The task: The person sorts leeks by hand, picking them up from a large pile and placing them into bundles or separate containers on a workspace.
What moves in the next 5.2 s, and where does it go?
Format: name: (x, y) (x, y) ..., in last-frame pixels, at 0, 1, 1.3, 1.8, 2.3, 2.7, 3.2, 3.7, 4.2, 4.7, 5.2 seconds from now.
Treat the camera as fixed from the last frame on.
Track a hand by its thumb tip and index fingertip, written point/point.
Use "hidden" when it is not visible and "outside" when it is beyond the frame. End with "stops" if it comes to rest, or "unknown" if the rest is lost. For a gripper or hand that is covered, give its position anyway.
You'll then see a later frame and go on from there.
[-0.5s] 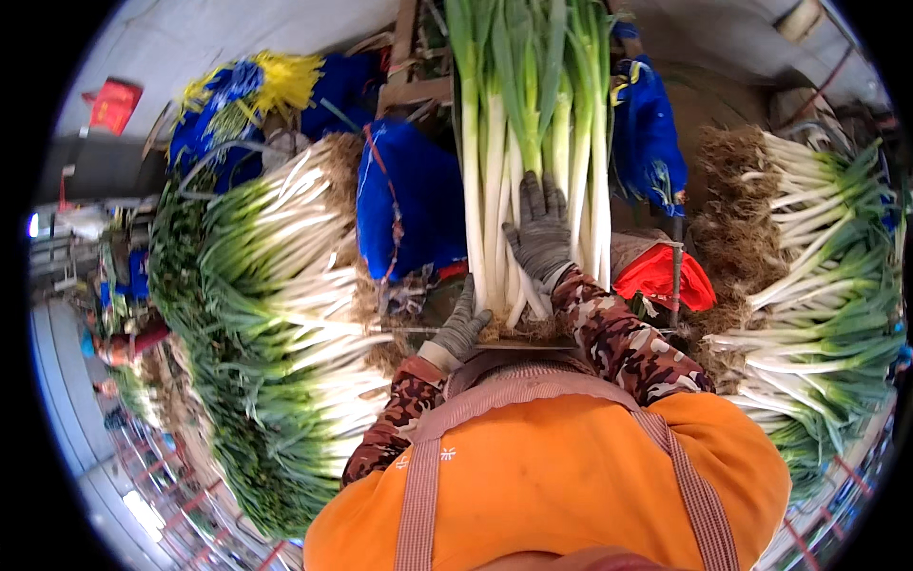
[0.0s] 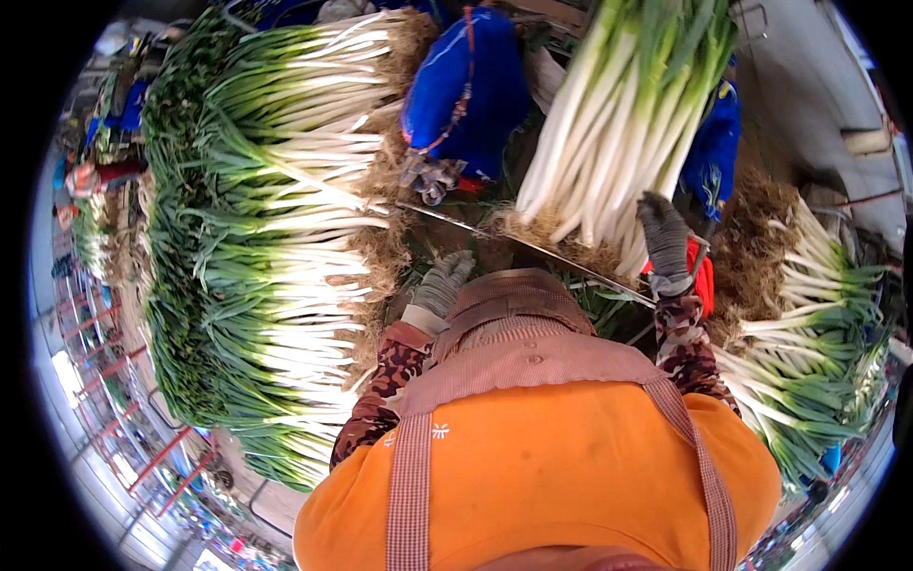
long leek with green leaves: hidden (300, 231) (300, 231) (296, 249) (256, 305) (243, 287) (246, 265) (235, 298) (239, 287) (225, 293) (243, 347)
long leek with green leaves: hidden hidden hidden (285, 170) (285, 170) (292, 170) (272, 227) (251, 298) (260, 283) (247, 292) (257, 329)
thick leek with green leaves: hidden hidden hidden hidden (327, 202) (327, 202) (334, 200) (341, 198) (313, 223) (304, 280) (294, 284)
left hand: (465, 270)/(468, 258) (423, 374)/(419, 367) (434, 366)/(432, 360) (373, 350)/(370, 342) (306, 301)/(310, 293) (301, 288)/(304, 281) (305, 269)/(313, 261) (299, 304)/(302, 298) (304, 287)/(311, 275) (297, 304)/(305, 295) (294, 329)/(305, 313)
right hand: (643, 205)/(642, 195) (528, 122)/(533, 116) (393, 258)/(390, 251) (348, 244)/(344, 233) (326, 273)/(323, 257) (313, 196)/(308, 182) (301, 242)/(307, 237) (326, 209)/(327, 198) (301, 247)/(310, 243) (247, 276)/(260, 284) (245, 315)/(255, 320)

